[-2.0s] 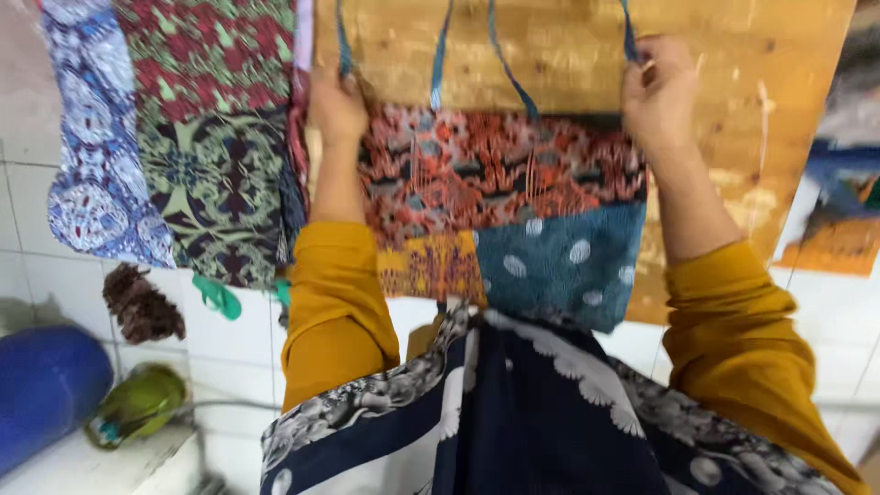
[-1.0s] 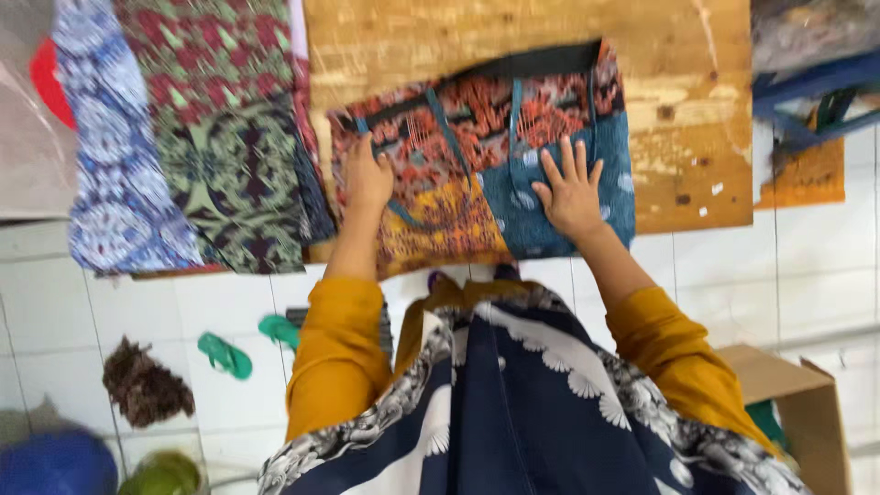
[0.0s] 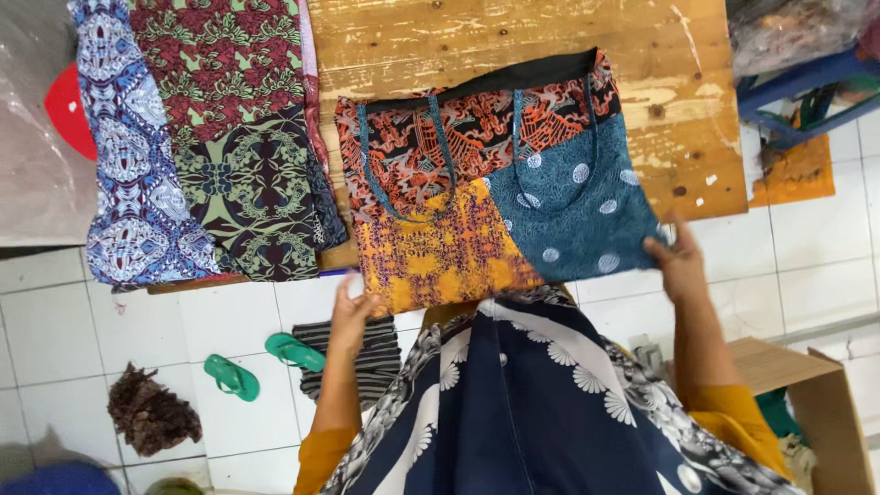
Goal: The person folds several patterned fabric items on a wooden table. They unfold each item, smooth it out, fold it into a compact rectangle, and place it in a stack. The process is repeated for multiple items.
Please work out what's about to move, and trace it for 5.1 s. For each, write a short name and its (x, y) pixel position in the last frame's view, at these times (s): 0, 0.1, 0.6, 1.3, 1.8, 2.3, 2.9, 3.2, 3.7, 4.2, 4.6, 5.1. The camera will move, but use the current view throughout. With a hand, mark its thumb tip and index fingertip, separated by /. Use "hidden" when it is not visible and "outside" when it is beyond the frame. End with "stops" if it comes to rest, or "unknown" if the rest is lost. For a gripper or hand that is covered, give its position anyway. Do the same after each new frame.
orange, red and teal patchwork tote bag: (488, 186) (490, 194) (510, 144) (485, 133) (498, 137) (497, 140) (503, 107) (497, 114) (434, 123) (410, 114) (413, 113) (413, 94)
left hand: (375, 296)/(358, 275) (365, 291)/(355, 266) (359, 186)/(357, 170) (342, 139)/(334, 150) (351, 132)/(348, 139) (365, 179)/(351, 184) (405, 171)/(396, 162) (391, 175)/(387, 179) (377, 237)/(375, 244) (375, 183)/(368, 185) (404, 164)/(394, 145) (413, 152)/(394, 132)
right hand: (642, 245)/(652, 219) (661, 230)/(661, 198) (635, 99)/(636, 86) (590, 76)/(604, 85) (635, 100)/(635, 119) (610, 92)/(620, 98) (590, 32)/(590, 29) (551, 14)/(558, 20) (404, 16)/(415, 15) (371, 9)/(370, 6) (361, 29)/(354, 13) (387, 84)/(369, 58)

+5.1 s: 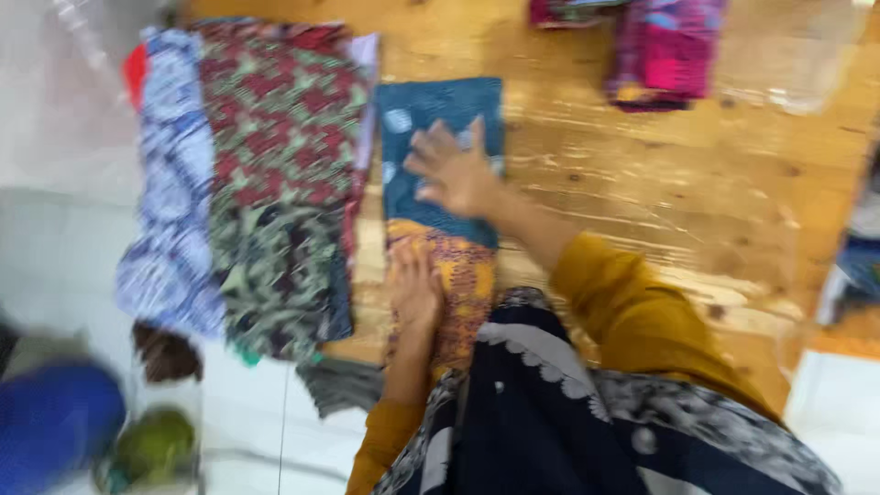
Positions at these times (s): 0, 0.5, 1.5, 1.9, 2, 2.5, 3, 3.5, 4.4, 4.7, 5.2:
orange, red and teal patchwork tote bag: (440, 227) (440, 227) (440, 227) (440, 227) (440, 227) (447, 221) (452, 208) (461, 216) (450, 210) (447, 212) (430, 215)
left hand: (429, 272)/(415, 242) (424, 274)/(416, 246) (422, 341)/(422, 310) (426, 342)/(426, 310) (426, 343)/(428, 312) (429, 347)/(431, 328) (426, 338)/(421, 317) (425, 291)/(411, 294) (423, 291)/(409, 289) (423, 297)/(406, 285) (413, 294)/(409, 283)
right hand: (420, 193)/(408, 157) (452, 266)/(438, 236) (448, 378)/(438, 338) (477, 378)/(457, 346) (478, 369)/(461, 340) (485, 343)/(482, 310) (514, 294)/(519, 286) (499, 320)/(494, 298) (494, 331)/(479, 299) (502, 323)/(483, 296) (491, 270)/(499, 249)

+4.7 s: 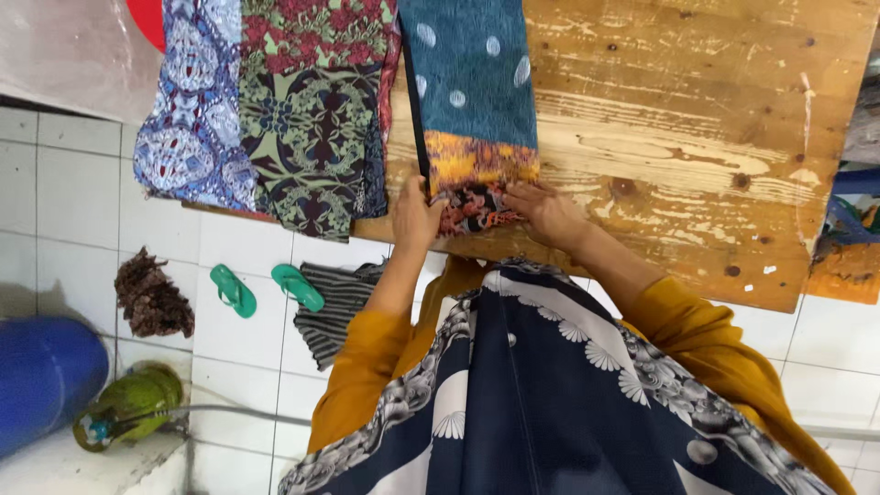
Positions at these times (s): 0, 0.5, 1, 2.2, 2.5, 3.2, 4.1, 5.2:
orange, red and teal patchwork tote bag: (474, 117) (458, 119) (446, 117) (456, 143) (465, 153) (462, 168) (463, 202) (474, 219)
left hand: (444, 205)/(429, 192) (436, 197)/(432, 189) (426, 196)/(399, 181) (446, 206)/(467, 130) (452, 208)/(469, 134) (450, 203)/(441, 153) (433, 182)/(438, 186) (442, 237)/(410, 210)
right hand: (522, 227)/(504, 199) (516, 169)/(522, 156) (488, 208)/(478, 170) (470, 85)/(457, 64) (472, 102)/(443, 97) (486, 169)/(457, 147) (499, 185)/(473, 174) (518, 239)/(498, 219)

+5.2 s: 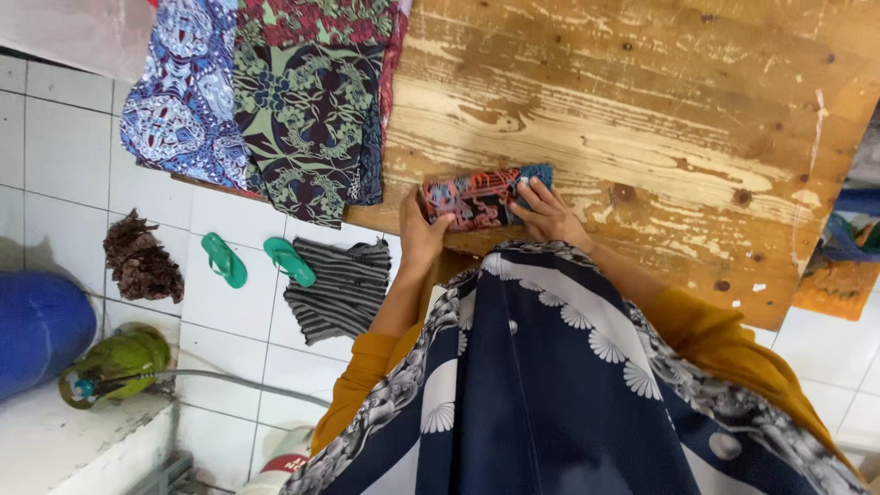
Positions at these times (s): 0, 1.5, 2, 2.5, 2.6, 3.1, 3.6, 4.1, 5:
orange, red and teal patchwork tote bag: (484, 198) (486, 210) (496, 217) (508, 227) (504, 228) (509, 234) (508, 210) (495, 176) (487, 188)
left hand: (450, 214)/(421, 185) (461, 226)/(450, 212) (471, 231)/(462, 209) (478, 224)/(478, 216) (475, 225)/(477, 213) (467, 231)/(476, 219) (468, 179)/(478, 169) (478, 126)/(480, 128) (467, 155)/(470, 142)
right hand: (527, 224)/(508, 201) (524, 195)/(500, 157) (521, 214)/(522, 191) (526, 224)/(520, 208) (526, 227)/(519, 214) (543, 229)/(530, 224) (546, 210)/(543, 198) (541, 175)/(540, 161) (522, 192)/(521, 170)

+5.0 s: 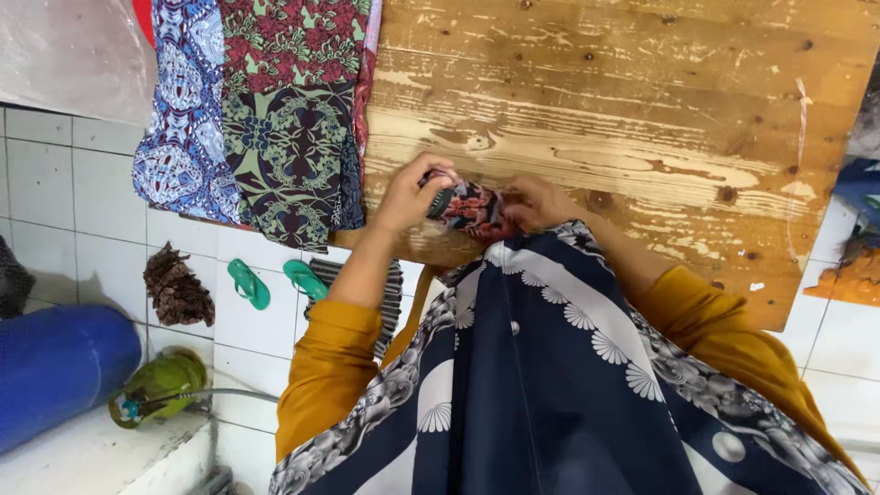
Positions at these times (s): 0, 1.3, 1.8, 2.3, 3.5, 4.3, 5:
orange, red and teal patchwork tote bag: (470, 209) (504, 243) (486, 172) (474, 179) (489, 163) outside outside
left hand: (445, 181)/(446, 169) (448, 266)/(449, 252) (459, 145)/(448, 118) (510, 201)/(501, 173) (497, 204)/(456, 180) outside outside
right hand: (508, 209)/(506, 187) (553, 243)/(538, 223) (533, 203)/(533, 189) (476, 174)/(457, 153) (493, 166)/(495, 152) outside outside

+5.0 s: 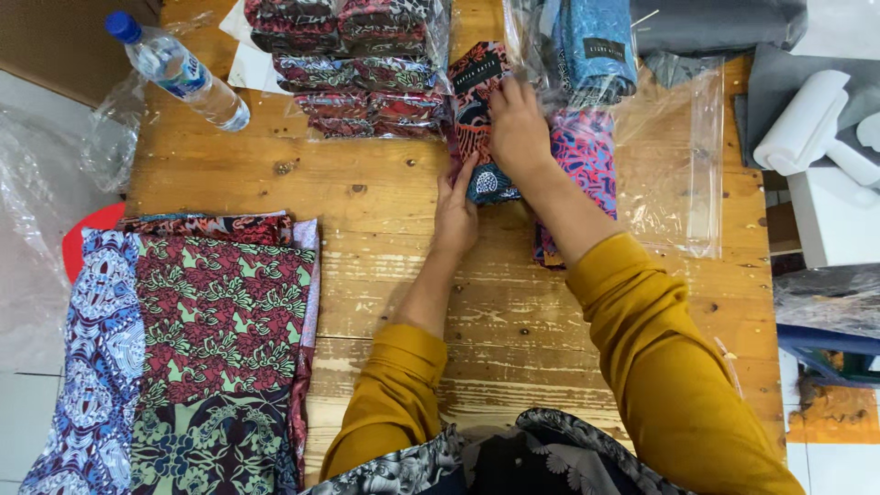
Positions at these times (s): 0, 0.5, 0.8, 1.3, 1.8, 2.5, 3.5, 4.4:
orange, red and teal patchwork tote bag: (480, 124) (504, 174) (547, 134) (547, 134) (547, 134) (547, 134) hidden hidden
blue, green and maroon patchwork tote bag: (179, 378) (179, 378) (179, 378) (224, 352) (240, 367) (359, 357) (487, 401) (507, 412)
left hand: (462, 204)/(475, 156) (493, 226)/(491, 204) (457, 323)/(438, 291) outside/(314, 476) (314, 478)/(364, 452) outside outside (364, 378)/(375, 365)
right hand: (495, 123)/(495, 97) (498, 163)/(504, 132) (486, 187)/(503, 154) (322, 272)/(329, 256) (228, 318)/(232, 285) (529, 408)/(534, 370) outside/(646, 480) (610, 362)/(602, 356)

